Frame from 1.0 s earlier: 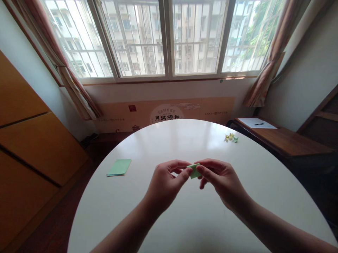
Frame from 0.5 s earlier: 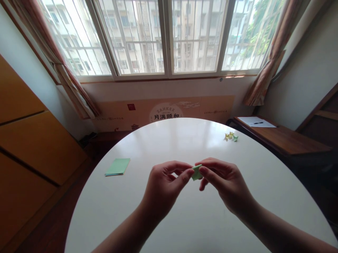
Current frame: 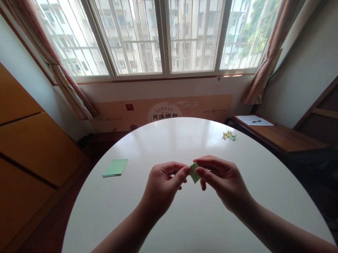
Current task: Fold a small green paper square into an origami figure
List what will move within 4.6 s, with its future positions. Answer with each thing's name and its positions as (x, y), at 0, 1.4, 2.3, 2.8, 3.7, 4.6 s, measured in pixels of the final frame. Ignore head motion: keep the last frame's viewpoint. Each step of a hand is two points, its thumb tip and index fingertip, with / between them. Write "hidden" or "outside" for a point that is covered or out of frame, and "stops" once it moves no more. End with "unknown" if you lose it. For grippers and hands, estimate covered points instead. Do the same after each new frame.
right hand: (196, 172)/(195, 165) (188, 181)/(189, 180) (194, 169)/(192, 170) (195, 169)/(193, 169) (198, 168)/(196, 168) (197, 168)/(195, 170)

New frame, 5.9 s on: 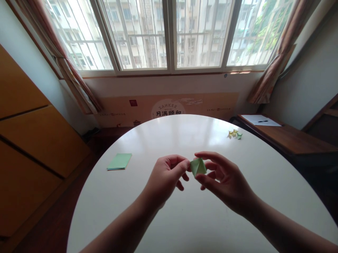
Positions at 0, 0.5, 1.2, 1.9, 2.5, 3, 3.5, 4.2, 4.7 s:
small folded green origami paper: (198, 167) (197, 169) (198, 169) (199, 170) (197, 167) (197, 173) (196, 175) (192, 171) (195, 168)
left hand: (193, 162)/(193, 170) (192, 161)/(194, 168) (193, 164)/(195, 162) (193, 162)/(193, 166) (192, 162)/(193, 168) (193, 165)/(194, 165) (191, 165)/(193, 168) (187, 164)/(188, 170) (194, 164)/(193, 165)
right hand: (196, 178)/(195, 157) (197, 177)/(196, 166) (198, 175)/(196, 166) (197, 179)/(195, 167) (199, 167)/(195, 164) (196, 171)/(194, 170) (195, 173)/(194, 172) (195, 171)/(194, 173) (200, 167)/(197, 164)

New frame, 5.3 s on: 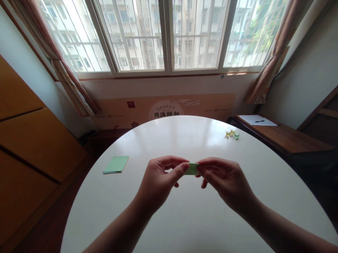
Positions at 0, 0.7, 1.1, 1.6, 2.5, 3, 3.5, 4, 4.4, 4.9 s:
small folded green origami paper: (192, 169) (191, 169) (191, 171) (190, 173) (192, 177) (194, 177) (195, 179) (183, 165) (190, 164) (194, 169)
left hand: (191, 165)/(192, 164) (191, 166)/(193, 165) (192, 164)/(194, 166) (191, 165)/(192, 170) (191, 170)/(194, 172) (191, 170)/(194, 174) (193, 173)/(195, 178) (182, 158)/(181, 161) (185, 157)/(184, 162) (200, 178)/(200, 184)
right hand: (197, 171)/(195, 168) (198, 171)/(196, 168) (198, 171)/(194, 170) (196, 171)/(193, 173) (192, 173)/(190, 176) (196, 174)/(194, 177) (195, 177)/(196, 179) (203, 167)/(201, 169) (187, 175)/(185, 171) (195, 164)/(196, 171)

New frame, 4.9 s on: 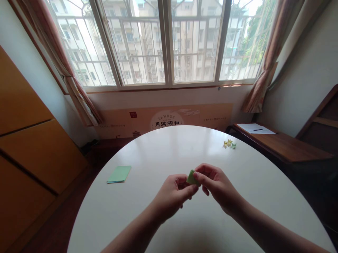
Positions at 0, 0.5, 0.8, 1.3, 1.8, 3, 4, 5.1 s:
small folded green origami paper: (192, 178) (190, 171) (189, 178) (192, 174) (195, 178) (195, 177) (192, 175) (193, 180)
left hand: (198, 186)/(198, 191) (192, 174)/(188, 185) (191, 176)/(190, 176) (192, 176)/(193, 179) (190, 178)/(192, 178) (188, 179)/(190, 183) (186, 176)/(189, 178) (189, 181)/(191, 185)
right hand: (193, 173)/(194, 179) (190, 175)/(191, 180) (189, 183)/(191, 183) (196, 173)/(193, 175) (196, 175)/(194, 177) (193, 177)/(194, 180) (191, 179)/(194, 183) (190, 180)/(190, 182)

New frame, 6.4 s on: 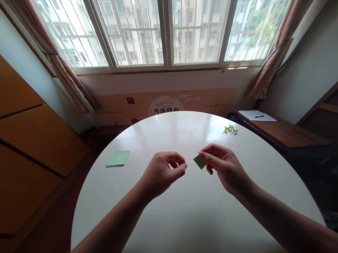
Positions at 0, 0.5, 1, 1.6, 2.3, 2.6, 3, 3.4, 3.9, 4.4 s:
small folded green origami paper: (200, 162) (194, 168) (189, 162) (188, 164) (188, 167) (187, 166) (189, 170) (181, 162) (184, 160) (188, 162)
left hand: (187, 165)/(187, 170) (190, 165)/(191, 169) (186, 160)/(188, 162) (188, 161)/(188, 167) (188, 161)/(189, 165) (187, 161)/(188, 165) (189, 163)/(190, 166) (181, 155)/(180, 159) (183, 155)/(181, 160) (186, 161)/(185, 168)
right hand: (199, 153)/(200, 157) (192, 161)/(192, 164) (191, 159)/(191, 162) (189, 161)/(190, 167) (187, 164)/(190, 169) (187, 164)/(187, 167) (189, 165)/(190, 168) (196, 163)/(199, 167) (186, 164)/(184, 169) (188, 159)/(186, 160)

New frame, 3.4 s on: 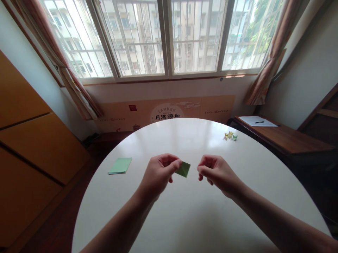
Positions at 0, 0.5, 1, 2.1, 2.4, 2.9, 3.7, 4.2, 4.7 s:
small folded green origami paper: (183, 169) (186, 167) (190, 168) (195, 173) (198, 163) (188, 164) (193, 172) (196, 178) (195, 182)
left hand: (183, 162)/(182, 165) (185, 161)/(183, 167) (188, 168)/(187, 175) (182, 173)/(182, 177) (181, 161)/(181, 165) (185, 163)/(185, 168) (190, 167)/(191, 166) (192, 170)/(190, 173) (193, 173)/(188, 174)
right hand: (197, 170)/(200, 173) (188, 171)/(186, 175) (190, 166)/(188, 166) (196, 165)/(195, 169) (199, 155)/(199, 160) (191, 166)/(193, 170) (193, 166)/(195, 174) (191, 172)/(192, 177) (191, 179)/(192, 183)

